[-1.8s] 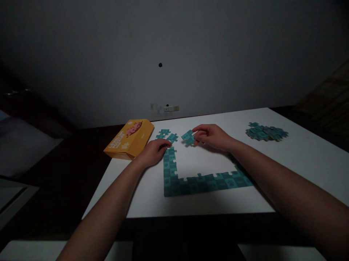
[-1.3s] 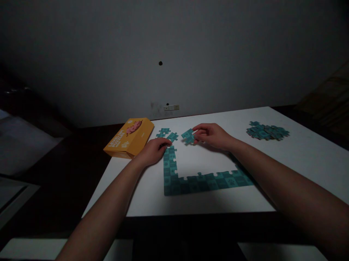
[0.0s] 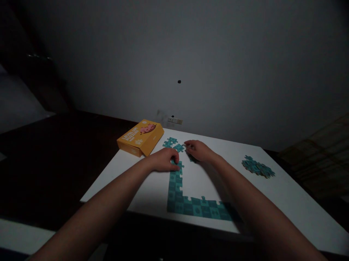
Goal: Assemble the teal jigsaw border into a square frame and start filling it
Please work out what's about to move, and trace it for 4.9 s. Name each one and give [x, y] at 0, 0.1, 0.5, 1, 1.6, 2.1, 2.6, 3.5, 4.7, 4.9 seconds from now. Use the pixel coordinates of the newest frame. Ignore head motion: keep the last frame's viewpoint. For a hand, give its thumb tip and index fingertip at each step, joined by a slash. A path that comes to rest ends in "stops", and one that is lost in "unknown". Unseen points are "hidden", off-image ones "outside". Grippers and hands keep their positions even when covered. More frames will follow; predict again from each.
teal jigsaw edge piece: [193, 157] [193, 157] [195, 158] [210, 155] [205, 156] [210, 160] [215, 162] [215, 162] [208, 159] [209, 158]
teal jigsaw edge piece: [180, 148] [178, 148] [185, 154] [193, 158] stops
left hand: [177, 168]/[177, 165] [176, 165]/[175, 165] [174, 162]/[173, 164] [176, 160]/[172, 163] [169, 150]/[171, 142] [173, 154]/[174, 149] [193, 161]/[193, 155] [190, 157]/[186, 152] [174, 144]/[169, 141] [174, 145]/[171, 140]
right hand: [187, 150]/[182, 146] [183, 151]/[177, 144] [187, 151]/[185, 147] [206, 151]/[206, 149] [204, 156]/[201, 153] [206, 154]/[203, 154] [220, 151]/[214, 150] [216, 152]/[211, 151] [209, 163]/[203, 157] [210, 163]/[204, 157]

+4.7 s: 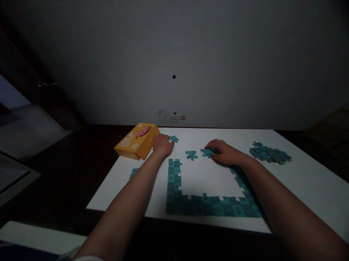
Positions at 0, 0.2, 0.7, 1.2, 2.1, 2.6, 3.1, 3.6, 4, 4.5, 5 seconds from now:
teal jigsaw edge piece: [191, 155] [191, 155] [191, 155] [191, 155] [191, 155] [191, 153] [189, 153] [189, 151] [187, 148] [184, 146] [186, 148]
teal jigsaw edge piece: [173, 138] [174, 139] [181, 135] [181, 134] [192, 138] [202, 147] [198, 152] [197, 153] [198, 150] [195, 148] [197, 150]
left hand: [173, 142]/[168, 140] [173, 144]/[169, 139] [182, 138]/[176, 140] [183, 137]/[181, 143] [190, 141]/[192, 148] [194, 160]/[191, 151] [191, 159]/[191, 150] [192, 154]/[191, 151] [192, 151]/[191, 147] stops
right hand: [211, 157]/[205, 151] [212, 157]/[205, 151] [212, 157]/[206, 151] [212, 157]/[206, 151] [206, 143]/[201, 141] [204, 144]/[201, 142] [202, 151]/[199, 150] [202, 152]/[201, 152] [203, 148]/[201, 145] [206, 152]/[207, 148] [204, 149]/[205, 146]

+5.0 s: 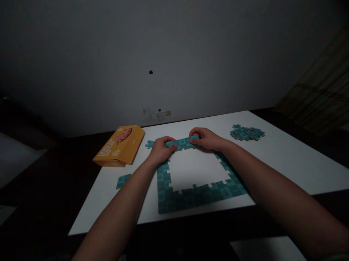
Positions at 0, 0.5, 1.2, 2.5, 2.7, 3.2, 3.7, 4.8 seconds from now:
teal jigsaw edge piece: [193, 140] [194, 143] [197, 144] [190, 147] [188, 147] [185, 149] [185, 147] hidden
teal jigsaw edge piece: [172, 144] [174, 147] [176, 147] [169, 151] [168, 153] [166, 154] [171, 151] hidden
teal jigsaw edge piece: [183, 144] [184, 146] [186, 146] [179, 148] [178, 150] [176, 151] [177, 150] hidden
teal jigsaw edge piece: [149, 144] [149, 144] [149, 144] [161, 139] [168, 139] [174, 141] [200, 144] [203, 144]
left hand: [176, 146]/[176, 143] [180, 150]/[179, 144] [179, 151]/[179, 149] [162, 143]/[160, 134] [169, 138]/[162, 135] [173, 140]/[169, 138] [179, 155]/[180, 150] [196, 152]/[198, 151]
right hand: [189, 142]/[190, 139] [193, 144]/[192, 142] [201, 125]/[200, 129] [190, 152]/[186, 145] [186, 152]/[184, 145] [185, 139]/[182, 139] [200, 141]/[199, 139] [211, 147]/[205, 142]

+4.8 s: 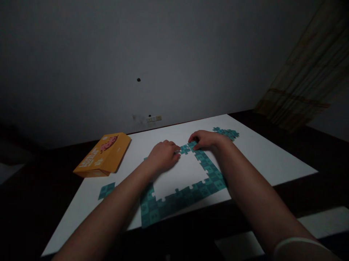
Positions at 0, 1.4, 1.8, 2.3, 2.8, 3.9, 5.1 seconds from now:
teal jigsaw edge piece: hidden hidden [172, 151] [179, 150] [179, 150] [169, 154] [169, 154]
teal jigsaw edge piece: hidden hidden hidden [173, 151] hidden [160, 157] [160, 157]
teal jigsaw edge piece: [185, 149] [197, 146] [188, 148] [191, 147] [191, 148] hidden [176, 155]
teal jigsaw corner piece: [107, 191] [107, 191] [107, 191] [107, 191] [107, 191] [113, 191] [143, 159]
left hand: [179, 157]/[182, 155] [186, 151]/[185, 152] [172, 156]/[169, 151] [174, 155]/[175, 148] [176, 156]/[177, 154] [109, 200]/[110, 190] [145, 156]/[143, 156]
right hand: [194, 151]/[189, 146] [192, 151]/[187, 145] [192, 151]/[186, 145] [192, 151]/[185, 144] [192, 151]/[185, 145] [169, 155]/[166, 146] [173, 160]/[167, 150]

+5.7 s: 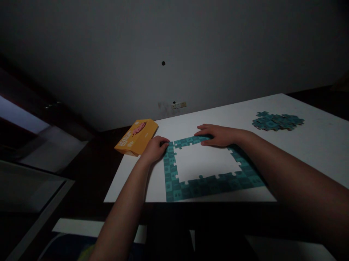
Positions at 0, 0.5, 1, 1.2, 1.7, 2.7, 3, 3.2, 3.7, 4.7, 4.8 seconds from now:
teal jigsaw border frame: [210, 185] [210, 185] [210, 185] [210, 185] [210, 185] [203, 164] stops
handful of jigsaw pieces: [279, 122] [279, 122] [279, 122] [279, 122] [279, 122] [279, 122] [275, 121] [272, 124] [271, 124] [189, 134] [189, 134]
left hand: [167, 144]/[170, 143] [168, 143]/[170, 142] [168, 143]/[172, 141] [168, 144]/[173, 142] [173, 146]/[174, 145] [182, 144]/[176, 133] [181, 143]/[179, 132] [182, 144]/[180, 133] [182, 144]/[180, 134] [187, 133]/[181, 129] [185, 132]/[181, 129]
right hand: [200, 145]/[194, 136] [200, 146]/[194, 136] [200, 146]/[193, 136] [200, 146]/[193, 136] [200, 145]/[193, 136] [224, 116]/[224, 110] [252, 124]/[264, 114] [254, 125]/[259, 117] [266, 120]/[266, 117] [188, 138]/[187, 131] [189, 137]/[187, 127]

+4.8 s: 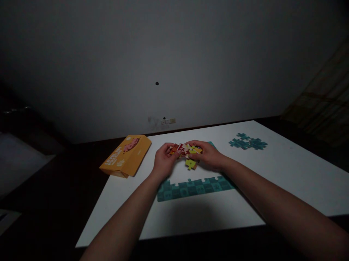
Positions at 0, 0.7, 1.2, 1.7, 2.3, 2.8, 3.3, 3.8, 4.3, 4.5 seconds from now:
handful of jigsaw pieces: [187, 154] [198, 159] [214, 141] [237, 155] [268, 174] [267, 177] [248, 160] [259, 165] stops
teal inner jigsaw piece: [171, 151] [178, 156] [178, 157] [181, 159] [180, 157] [177, 155] [176, 150] [180, 155] [180, 157] [180, 158]
left hand: [182, 152]/[177, 148] [177, 157]/[179, 159] [179, 157]/[181, 156] [184, 160]/[187, 154] [181, 157]/[186, 154] [179, 155]/[183, 152] [175, 146]/[173, 141] [181, 153]/[180, 149] [131, 176]/[131, 155] [122, 164]/[124, 158]
right hand: [187, 157]/[183, 146] [188, 157]/[185, 150] [214, 140]/[208, 139] [245, 157]/[231, 153] [262, 181]/[256, 163] [265, 186]/[256, 168] [239, 154]/[235, 149] [181, 156]/[175, 153] [184, 155]/[178, 153] [184, 155]/[179, 154]

